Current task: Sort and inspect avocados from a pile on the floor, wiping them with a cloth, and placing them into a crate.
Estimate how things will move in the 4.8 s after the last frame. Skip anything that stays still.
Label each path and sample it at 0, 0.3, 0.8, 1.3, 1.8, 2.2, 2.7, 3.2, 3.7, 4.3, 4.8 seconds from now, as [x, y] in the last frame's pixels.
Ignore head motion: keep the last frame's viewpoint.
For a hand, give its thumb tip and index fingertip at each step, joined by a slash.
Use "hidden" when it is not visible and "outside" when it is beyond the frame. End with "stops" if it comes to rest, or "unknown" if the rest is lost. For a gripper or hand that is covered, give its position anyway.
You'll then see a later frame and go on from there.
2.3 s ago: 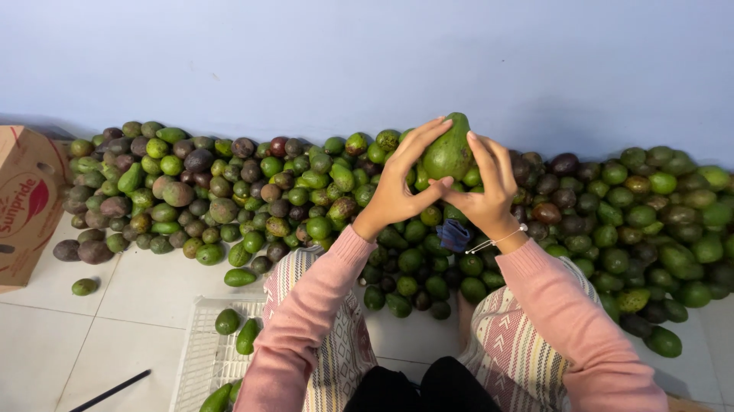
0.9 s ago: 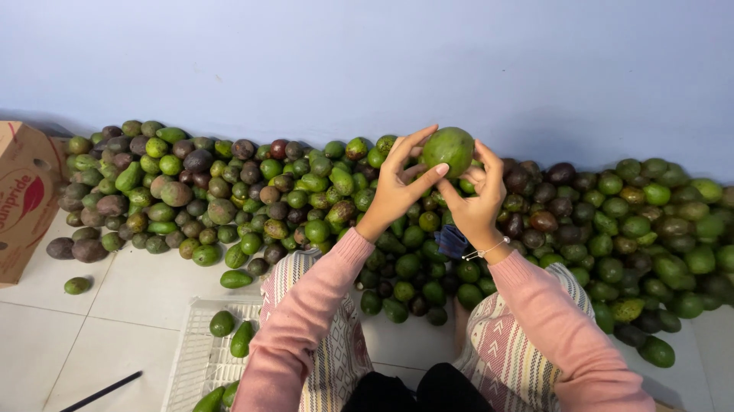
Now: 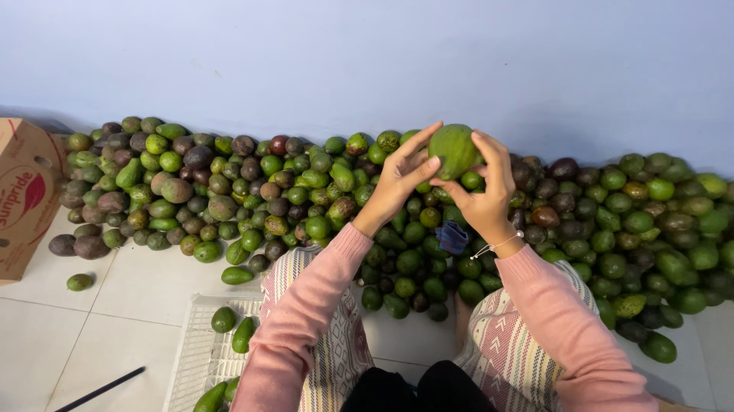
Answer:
large green avocado: [452, 151] [448, 146] [443, 148] [442, 166] [446, 151] [451, 155] [447, 151] [447, 148] [441, 149] [448, 152] [450, 144]
left hand: [442, 160]/[441, 123] [443, 160]/[437, 117] [438, 155]/[432, 121] [441, 167]/[445, 132] [441, 162]/[441, 123] [449, 175]/[446, 128] [443, 158]/[440, 128] [444, 161]/[437, 124] [434, 147]/[429, 121] [446, 166]/[436, 123] [442, 155]/[432, 124]
right hand: [434, 177]/[476, 133] [443, 165]/[473, 130] [433, 172]/[465, 130] [423, 185]/[452, 143] [427, 179]/[463, 145] [445, 176]/[477, 138] [438, 174]/[476, 141] [440, 170]/[473, 133] [426, 183]/[447, 139] [453, 173]/[470, 127] [445, 171]/[483, 136]

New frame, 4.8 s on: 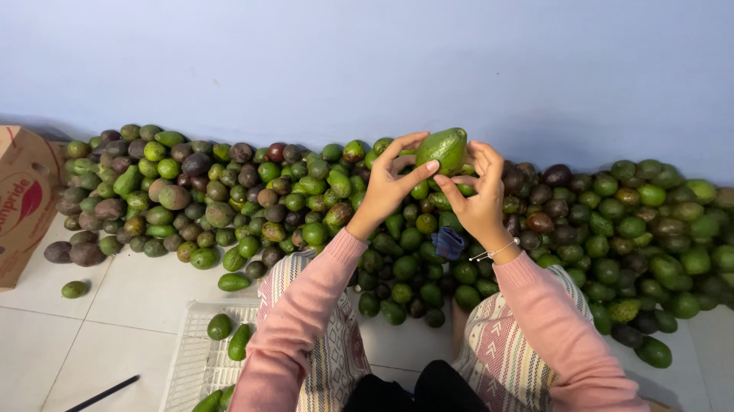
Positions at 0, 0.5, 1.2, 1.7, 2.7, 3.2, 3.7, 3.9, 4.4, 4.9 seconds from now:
left hand: [435, 161]/[425, 131] [439, 171]/[430, 130] [439, 170]/[430, 133] [442, 172]/[430, 132] [435, 176]/[434, 130] [432, 169]/[426, 133] [441, 167]/[436, 130] [438, 162]/[432, 137] [438, 164]/[435, 132] [441, 179]/[434, 129]
right hand: [439, 177]/[475, 143] [437, 179]/[474, 136] [433, 180]/[466, 141] [431, 182]/[458, 161] [422, 192]/[458, 149] [438, 179]/[469, 134] [450, 167]/[473, 133] [434, 178]/[467, 134] [437, 179]/[468, 148] [450, 174]/[458, 144]

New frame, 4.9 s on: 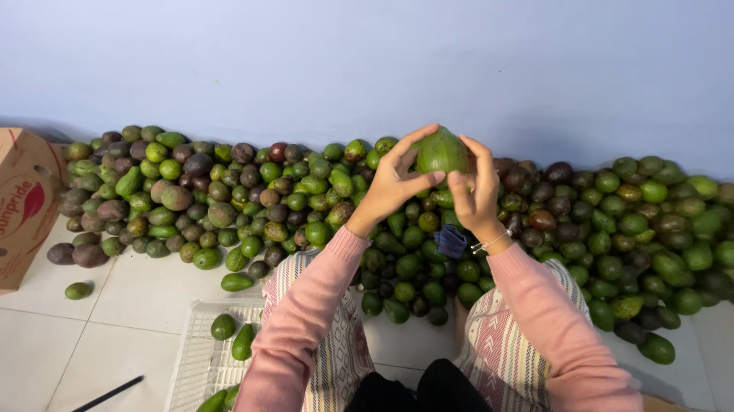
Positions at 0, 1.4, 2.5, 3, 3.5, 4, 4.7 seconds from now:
left hand: [446, 177]/[439, 128] [430, 152]/[427, 123] [445, 168]/[441, 129] [446, 164]/[439, 126] [452, 178]/[443, 127] [434, 159]/[435, 129] [447, 170]/[434, 123]
right hand: [455, 172]/[463, 142] [429, 177]/[444, 146] [439, 184]/[464, 134] [443, 175]/[477, 136] [437, 184]/[466, 144] [436, 178]/[466, 137] [445, 174]/[477, 136]

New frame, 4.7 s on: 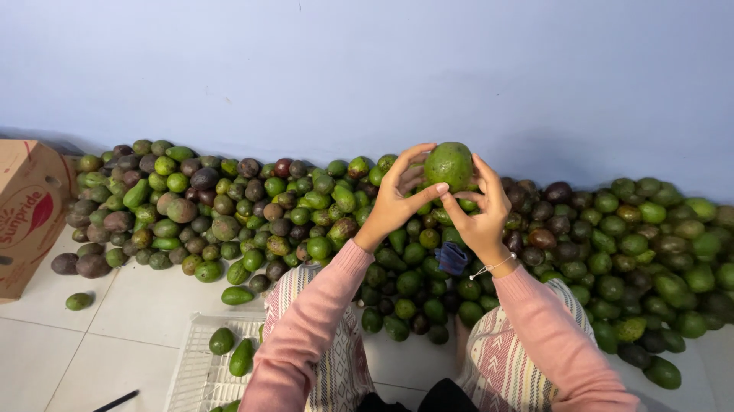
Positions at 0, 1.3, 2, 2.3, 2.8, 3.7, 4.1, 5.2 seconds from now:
large green avocado: [448, 167] [440, 173] [408, 155] [396, 161] [369, 167] [413, 181] [427, 181] [426, 173]
blue cloth: [452, 259] [452, 259] [447, 255] [444, 257] [446, 263] [450, 177] [454, 162] [449, 185]
left hand: [447, 187]/[434, 142] [440, 185]/[437, 151] [409, 157]/[414, 144] [397, 162]/[400, 147] [373, 162]/[376, 147] [420, 175]/[417, 159] [439, 180]/[421, 162] [412, 159]/[424, 146]
right hand: [445, 190]/[476, 155] [445, 189]/[463, 156] [444, 263]/[457, 248] [440, 266]/[453, 256] [437, 265]/[451, 263] [430, 161]/[436, 160] [463, 152]/[458, 156] [437, 174]/[441, 156]

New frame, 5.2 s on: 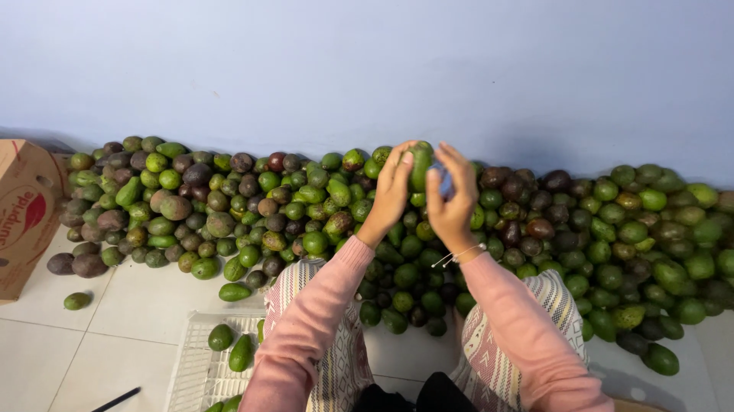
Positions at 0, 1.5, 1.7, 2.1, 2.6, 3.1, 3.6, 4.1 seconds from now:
large green avocado: [420, 167] [429, 179] [418, 170] [427, 183] [431, 173] [423, 175] stops
blue cloth: [443, 181] [463, 168] [446, 179] [459, 184] [460, 185] [456, 181] [457, 192] [451, 196]
left hand: [405, 153]/[417, 139] [444, 186]/[430, 153] [433, 178]/[410, 148] [436, 186]/[429, 159] [428, 167]/[429, 149] [431, 177]/[424, 152] [431, 182]/[425, 151] [433, 186]/[422, 161]
right hand: [430, 169]/[434, 150] [460, 152]/[454, 153] [449, 166]/[443, 159] [458, 166]/[445, 159] [453, 166]/[451, 164] [446, 164]/[445, 165] [452, 170]/[450, 171] [444, 180]/[442, 179]

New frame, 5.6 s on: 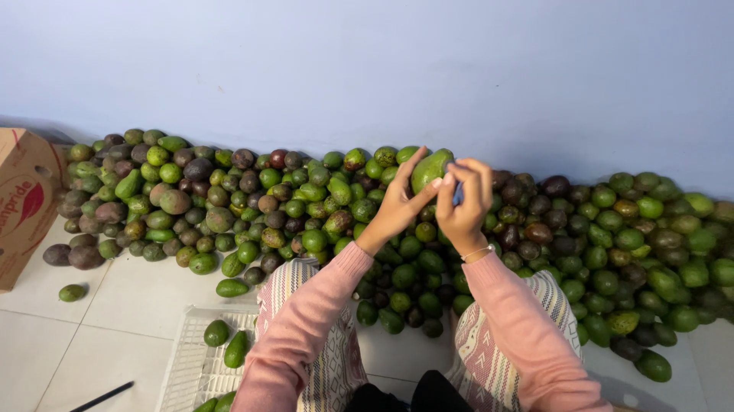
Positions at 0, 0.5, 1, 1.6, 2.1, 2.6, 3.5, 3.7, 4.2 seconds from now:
large green avocado: [432, 173] [434, 183] [431, 173] [428, 176] [431, 185] [432, 176] [437, 183] [437, 187] [390, 190]
blue cloth: [458, 191] [465, 196] [455, 201] [458, 204] [461, 205] [460, 201] [470, 197] [474, 193] [427, 201]
left hand: [437, 183]/[423, 146] [441, 190]/[427, 158] [440, 181]/[428, 150] [439, 182]/[429, 153] [433, 179]/[437, 160] [443, 185]/[433, 153] [454, 202]/[434, 153] [446, 195]/[441, 169] [396, 181]/[392, 183]
right hand: [450, 173]/[449, 168] [461, 183]/[459, 175] [448, 186]/[449, 180] [450, 189]/[449, 182] [453, 188]/[452, 181] [454, 181]/[451, 181] [471, 179]/[461, 184] [474, 171]/[461, 182] [418, 184]/[415, 189]

